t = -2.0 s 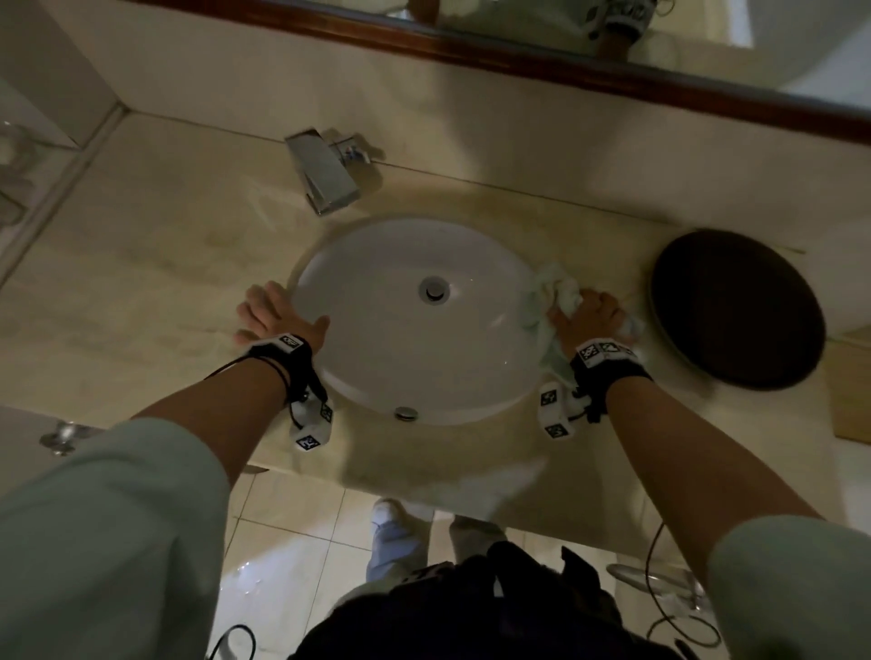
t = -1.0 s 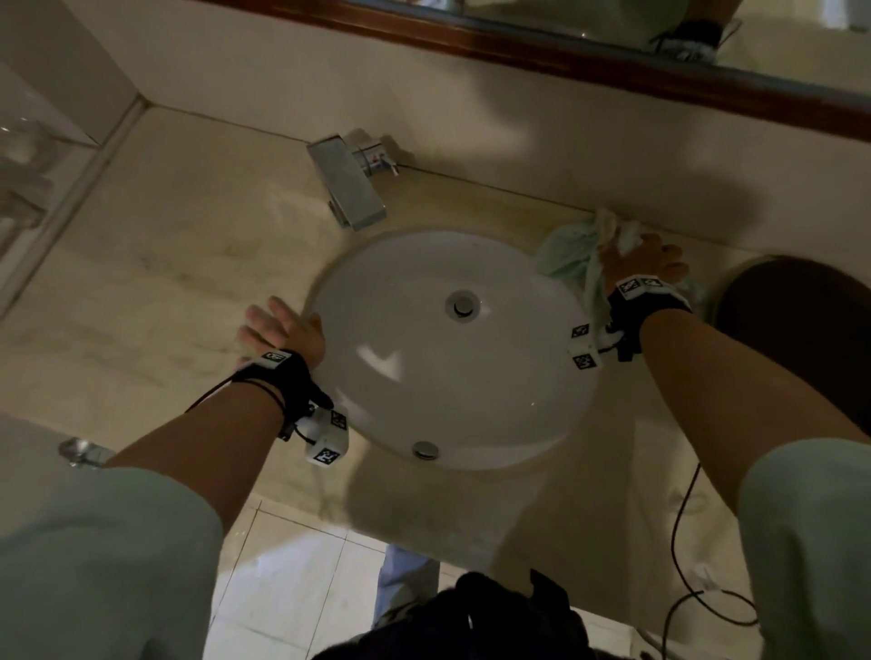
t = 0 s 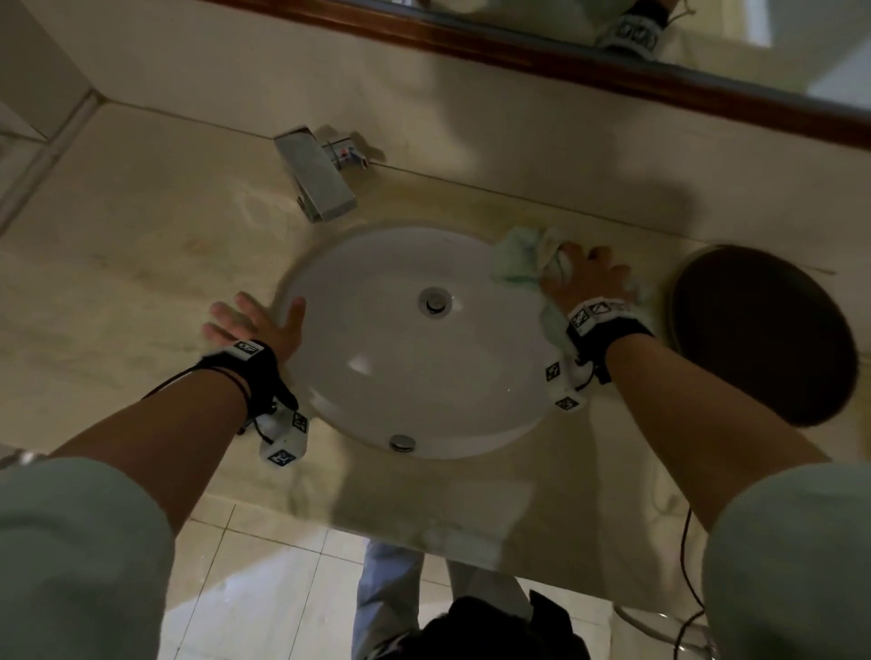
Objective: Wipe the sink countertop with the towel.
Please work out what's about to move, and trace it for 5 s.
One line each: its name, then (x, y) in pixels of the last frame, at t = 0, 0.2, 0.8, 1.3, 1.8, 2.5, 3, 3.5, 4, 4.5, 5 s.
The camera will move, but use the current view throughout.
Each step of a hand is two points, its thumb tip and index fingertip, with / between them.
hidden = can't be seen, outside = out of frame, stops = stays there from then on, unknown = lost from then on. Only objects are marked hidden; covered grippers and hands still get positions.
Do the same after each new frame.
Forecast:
light green towel: (551, 269) (555, 281) (562, 238) (563, 248) (563, 291) (577, 248) (563, 257) (498, 219) (397, 208) (496, 222) (539, 232)
left hand: (302, 300)/(242, 302) (303, 300)/(242, 301) (304, 294)/(243, 301) (308, 294)/(244, 304) (309, 301)/(243, 302) (317, 299)/(246, 300) stops
right hand: (542, 275)/(565, 254) (544, 283)/(565, 261) (557, 230)/(588, 211) (548, 251)/(586, 224) (557, 297)/(586, 271) (573, 237)/(609, 221) (556, 264)/(586, 238) (477, 210)/(512, 194) (367, 201)/(389, 175) (485, 191)/(508, 201) (523, 224)/(572, 212)

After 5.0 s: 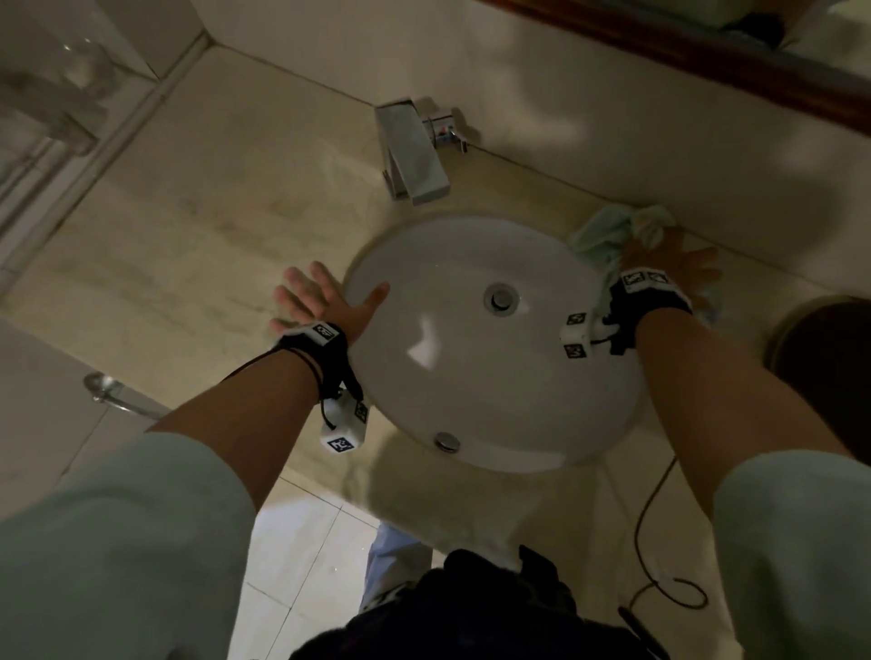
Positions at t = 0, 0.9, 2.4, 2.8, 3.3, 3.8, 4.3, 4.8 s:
light green towel: (634, 248) (485, 195) (648, 287) (653, 275) (665, 313) (675, 317) (671, 303) (680, 298)
right hand: (620, 237)/(679, 232) (454, 188)/(476, 166) (647, 270)/(682, 271) (643, 265)/(688, 250) (648, 313)/(681, 287) (623, 270)/(719, 284) (652, 249)/(730, 278) (648, 255)/(765, 273)

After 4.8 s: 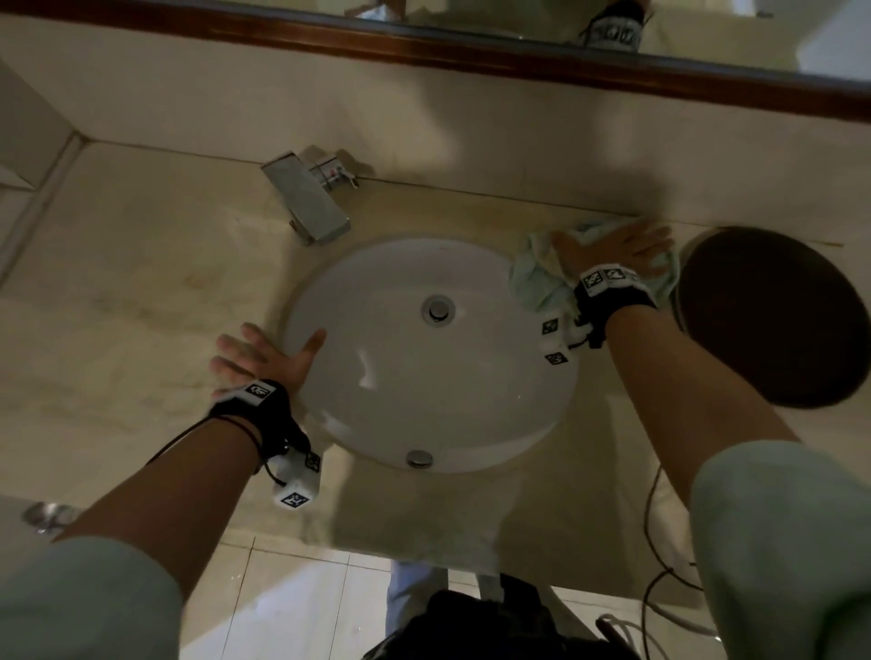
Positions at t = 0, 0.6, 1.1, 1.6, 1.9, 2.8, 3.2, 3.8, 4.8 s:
light green towel: (585, 265) (562, 249) (454, 233) (411, 225) (419, 223) (563, 254) (563, 238) (460, 223) (540, 249)
right hand: (547, 236)/(646, 226) (530, 233)/(596, 218) (412, 231)/(455, 190) (372, 233)/(400, 188) (392, 237)/(411, 191) (566, 286)/(573, 231) (548, 255)/(557, 233) (422, 225)/(440, 219) (571, 264)/(566, 226)

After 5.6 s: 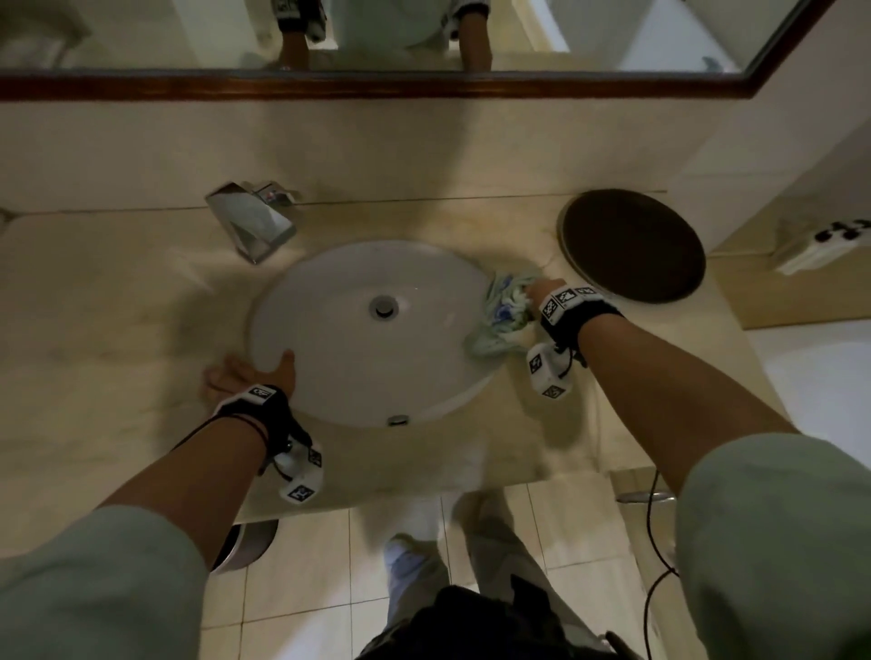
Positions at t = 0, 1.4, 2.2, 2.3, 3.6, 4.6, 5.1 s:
light green towel: (505, 314) (601, 432) (564, 354) (558, 339) (554, 361) (576, 421) (573, 417)
left hand: (293, 350)/(225, 359) (488, 468)/(400, 457) (486, 454)/(378, 441) (485, 454)/(378, 440) (492, 455)/(379, 444) (490, 459)/(382, 446) (486, 455)/(375, 440)
right hand: (550, 320)/(540, 288) (591, 471)/(614, 383) (556, 380)/(567, 325) (540, 357)/(559, 312) (553, 386)/(555, 329) (577, 450)/(570, 395) (578, 451)/(567, 390)

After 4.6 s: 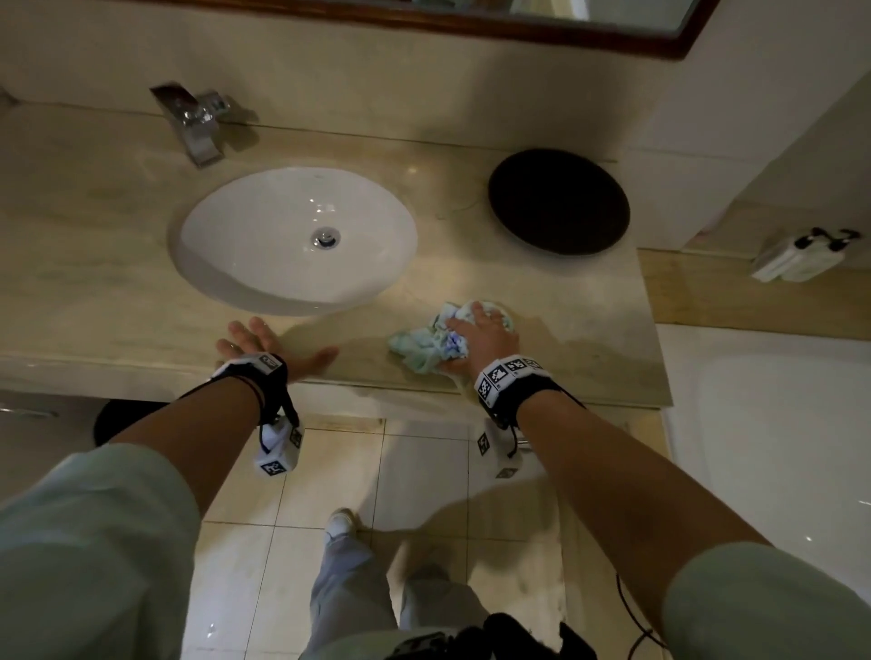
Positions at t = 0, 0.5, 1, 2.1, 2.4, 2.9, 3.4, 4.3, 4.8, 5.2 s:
light green towel: (444, 340) (441, 336) (376, 343) (270, 345) (270, 333) (270, 345) (261, 341) (235, 326) (209, 323) (209, 335)
left hand: (340, 348)/(254, 324) (339, 345)/(252, 320) (259, 349)/(220, 296) (142, 346)/(124, 291) (142, 345)/(126, 292) (141, 345)/(124, 292) (144, 346)/(126, 291) stops
right hand: (435, 364)/(447, 318) (435, 365)/(445, 314) (342, 352)/(390, 332) (247, 362)/(287, 321) (247, 351)/(286, 309) (239, 367)/(278, 324) (236, 361)/(266, 319) (201, 336)/(232, 300) (173, 329)/(201, 291) (181, 352)/(198, 314)

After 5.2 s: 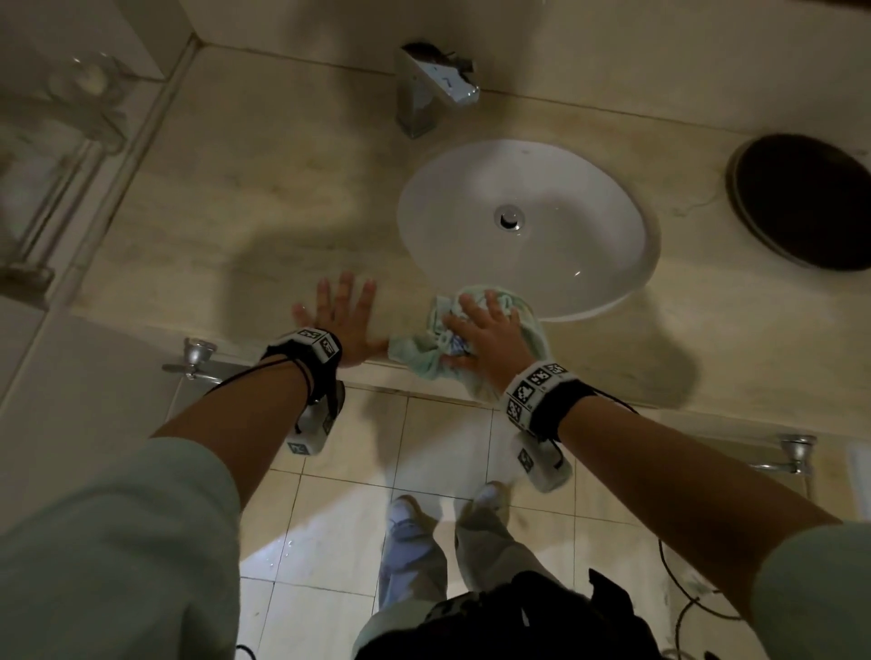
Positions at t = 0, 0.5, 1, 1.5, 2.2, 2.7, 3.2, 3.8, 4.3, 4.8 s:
light green towel: (464, 339) (457, 331) (449, 335) (383, 283) (409, 329) (409, 328) (533, 344) (361, 315) (347, 267) (337, 182)
left hand: (398, 344)/(371, 283) (387, 343)/(366, 287) (351, 334)/(320, 270) (319, 319)/(290, 253) (322, 320)/(290, 253) (321, 318)/(290, 254) (321, 321)/(290, 255) (293, 309)/(271, 252) (258, 297)/(229, 241) (258, 301)/(231, 240)
right hand: (442, 356)/(445, 314) (437, 349)/(436, 306) (426, 359)/(421, 311) (357, 297)/(364, 254) (382, 347)/(391, 303) (380, 349)/(400, 316) (508, 347)/(539, 320) (329, 324)/(359, 285) (324, 276)/(342, 243) (310, 192)/(331, 172)

